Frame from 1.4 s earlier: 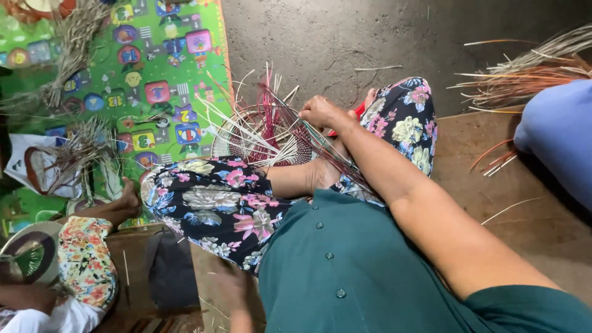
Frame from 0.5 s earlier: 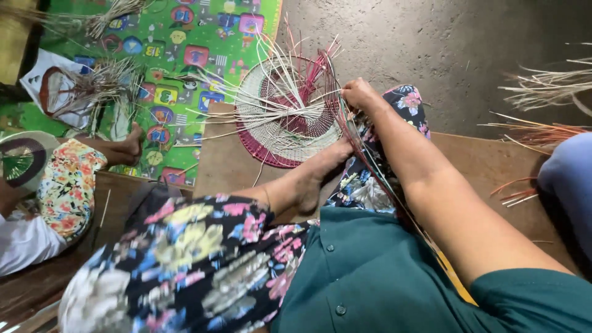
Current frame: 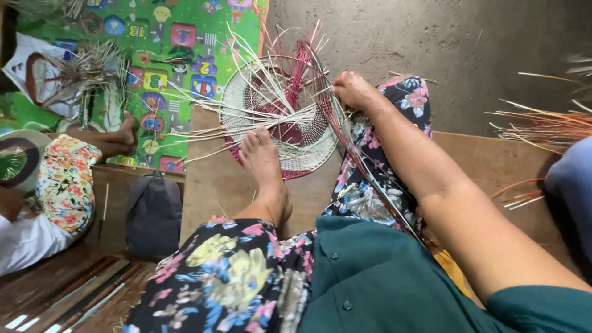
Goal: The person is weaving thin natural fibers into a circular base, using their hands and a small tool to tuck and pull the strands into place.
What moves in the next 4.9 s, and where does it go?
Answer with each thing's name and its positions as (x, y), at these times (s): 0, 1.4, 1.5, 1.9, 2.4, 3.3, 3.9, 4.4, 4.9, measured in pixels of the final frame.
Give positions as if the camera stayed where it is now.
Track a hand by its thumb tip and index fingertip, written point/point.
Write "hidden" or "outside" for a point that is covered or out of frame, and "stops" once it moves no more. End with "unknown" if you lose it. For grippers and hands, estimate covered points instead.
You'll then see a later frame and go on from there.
round white and maroon woven base: (281, 117) (282, 112) (281, 111) (287, 106) (295, 98) (290, 110) stops
bunch of maroon and green fibers: (344, 137) (336, 123) (335, 119) (336, 104) (333, 24) (313, 67) (311, 62) (312, 66) (313, 70)
left hand: (265, 138)/(261, 131) (245, 151)/(257, 147) (261, 131)/(257, 130) (306, 97)/(307, 92) (319, 100)/(315, 98) (314, 100)/(314, 92) (318, 103)/(315, 97) (317, 100)/(316, 91) (322, 108)/(315, 102)
right hand: (331, 92)/(333, 95) (331, 89)/(338, 70) (330, 90)/(340, 66) (343, 103)/(330, 84) (338, 10)/(336, 12) (322, 108)/(328, 105) (327, 102)/(330, 99) (324, 103)/(330, 101) (322, 104)/(327, 102)

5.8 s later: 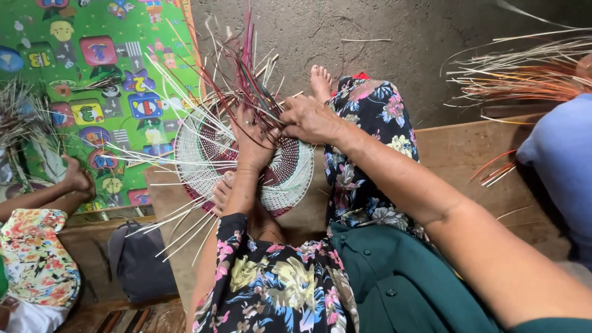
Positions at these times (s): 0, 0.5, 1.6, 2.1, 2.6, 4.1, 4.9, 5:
bunch of maroon and green fibers: (257, 94) (257, 94) (256, 94) (253, 91) (255, 89) (252, 89) (240, 68) (247, 92)
left hand: (280, 132)/(276, 125) (286, 128)/(277, 117) (281, 126)/(274, 120) (277, 132)/(273, 120) (278, 130)/(271, 124) (278, 124)/(273, 117) (257, 101)/(252, 96) (239, 92)/(231, 86)
right hand: (284, 135)/(293, 128) (281, 131)/(286, 123) (277, 122)/(287, 113) (278, 120)/(287, 114) (288, 131)/(290, 125) (280, 109)/(289, 106) (270, 111)/(262, 111) (305, 151)/(296, 157)

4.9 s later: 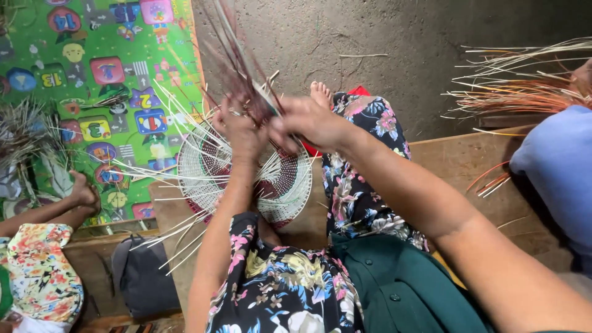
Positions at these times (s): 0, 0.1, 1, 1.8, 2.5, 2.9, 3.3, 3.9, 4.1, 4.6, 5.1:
round white and maroon woven base: (245, 165) (245, 165) (245, 165) (249, 169) (235, 163) (235, 165) (238, 169) (233, 161) (235, 166) (231, 162) (239, 167)
bunch of maroon and green fibers: (248, 83) (254, 106) (282, 95) (291, 150) (299, 187) stops
long pale fiber strand: hidden hidden hidden hidden (301, 75) (326, 46) (279, 116) (273, 116) (275, 90) (352, 27) (274, 63)
left hand: (260, 114)/(256, 109) (243, 105)/(235, 100) (257, 157)/(247, 154) (263, 118)/(257, 116) (276, 133)/(274, 131) (278, 133)/(275, 132) (283, 136)/(279, 133) (273, 124)/(272, 127) (268, 123)/(259, 124) (284, 125)/(273, 125) (277, 128)/(274, 127)
right hand: (276, 124)/(268, 123) (308, 162)/(300, 167) (478, 203)/(463, 210) (288, 130)/(283, 127) (345, 39)/(345, 34) (308, 94)/(311, 95) (282, 122)/(292, 98) (279, 112)/(281, 106) (280, 119)/(290, 87) (366, 6)/(358, 10) (265, 106)/(269, 99)

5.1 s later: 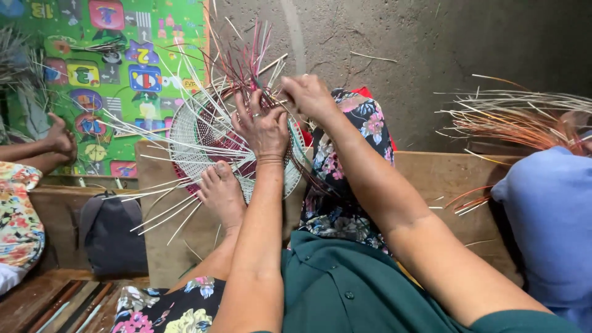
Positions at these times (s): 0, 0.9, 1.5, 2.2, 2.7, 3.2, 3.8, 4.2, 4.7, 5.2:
long pale fiber strand: (296, 46) (351, 69) (290, 102) (237, 81) (300, 99) (143, 134) (278, 128) (276, 128) (249, 133) (249, 155)
left hand: (283, 114)/(281, 113) (302, 113)/(284, 117) (279, 108)/(273, 106) (285, 110)/(276, 105) (272, 110)/(267, 99) (254, 100)/(251, 96) (266, 144)/(266, 148) (264, 147)/(264, 148) (200, 153)/(205, 156) (191, 217)/(183, 224)
right hand: (279, 89)/(283, 82) (306, 73)/(302, 67) (296, 98)/(309, 78) (264, 108)/(260, 111) (300, 87)/(296, 89) (244, 145)/(240, 148) (286, 108)/(294, 94) (287, 117)/(286, 114) (284, 118)/(282, 116) (284, 120)/(281, 119)

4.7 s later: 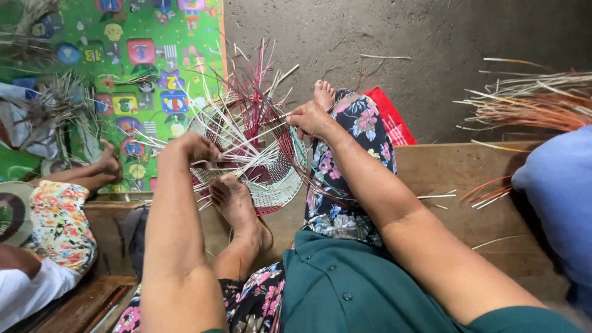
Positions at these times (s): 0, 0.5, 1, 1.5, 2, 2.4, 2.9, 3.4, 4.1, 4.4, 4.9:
round white and maroon woven base: (248, 155) (244, 156) (247, 159) (246, 148) (242, 146) (241, 146) (237, 146) (239, 147) stops
bunch of maroon and green fibers: (301, 166) (301, 166) (296, 160) (231, 77) (231, 91) (229, 94) (237, 91) (235, 89) (245, 95) (247, 89) (248, 91)
long pale fiber strand: (254, 139) (257, 159) (262, 156) hidden hidden hidden hidden hidden hidden hidden hidden
left hand: (210, 160)/(216, 163) (209, 221)/(203, 228) (235, 120)/(231, 119) (272, 131)/(268, 120) (274, 134)/(269, 127) (273, 131)/(269, 128) (268, 132)/(266, 127) (271, 130)/(267, 125) (267, 125)/(262, 121) (276, 137)/(270, 123) (275, 130)/(269, 129)
right hand: (287, 122)/(286, 120) (285, 123)/(284, 123) (300, 144)/(288, 124) (246, 49)/(244, 48) (274, 98)/(270, 107) (291, 72)/(268, 93) (281, 120)/(272, 115) (268, 119)/(279, 117) (275, 136)/(283, 131) (275, 119)/(282, 118) (275, 123)/(279, 121)

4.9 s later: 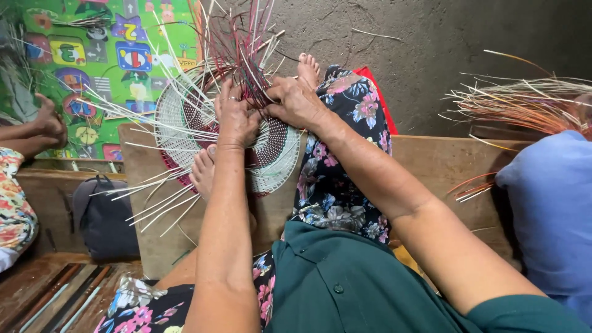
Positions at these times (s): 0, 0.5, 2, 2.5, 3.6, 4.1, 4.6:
left hand: (265, 113)/(258, 112) (262, 117)/(258, 105) (264, 113)/(260, 107) (264, 111)/(260, 110) (269, 110)/(262, 103) (267, 112)/(260, 107) (265, 106)/(261, 100)
right hand: (268, 106)/(272, 104) (263, 91)/(265, 90) (268, 100)/(278, 94) (274, 109)/(275, 102) (278, 91)/(275, 88) (274, 94)/(279, 91) (276, 107)/(276, 102)

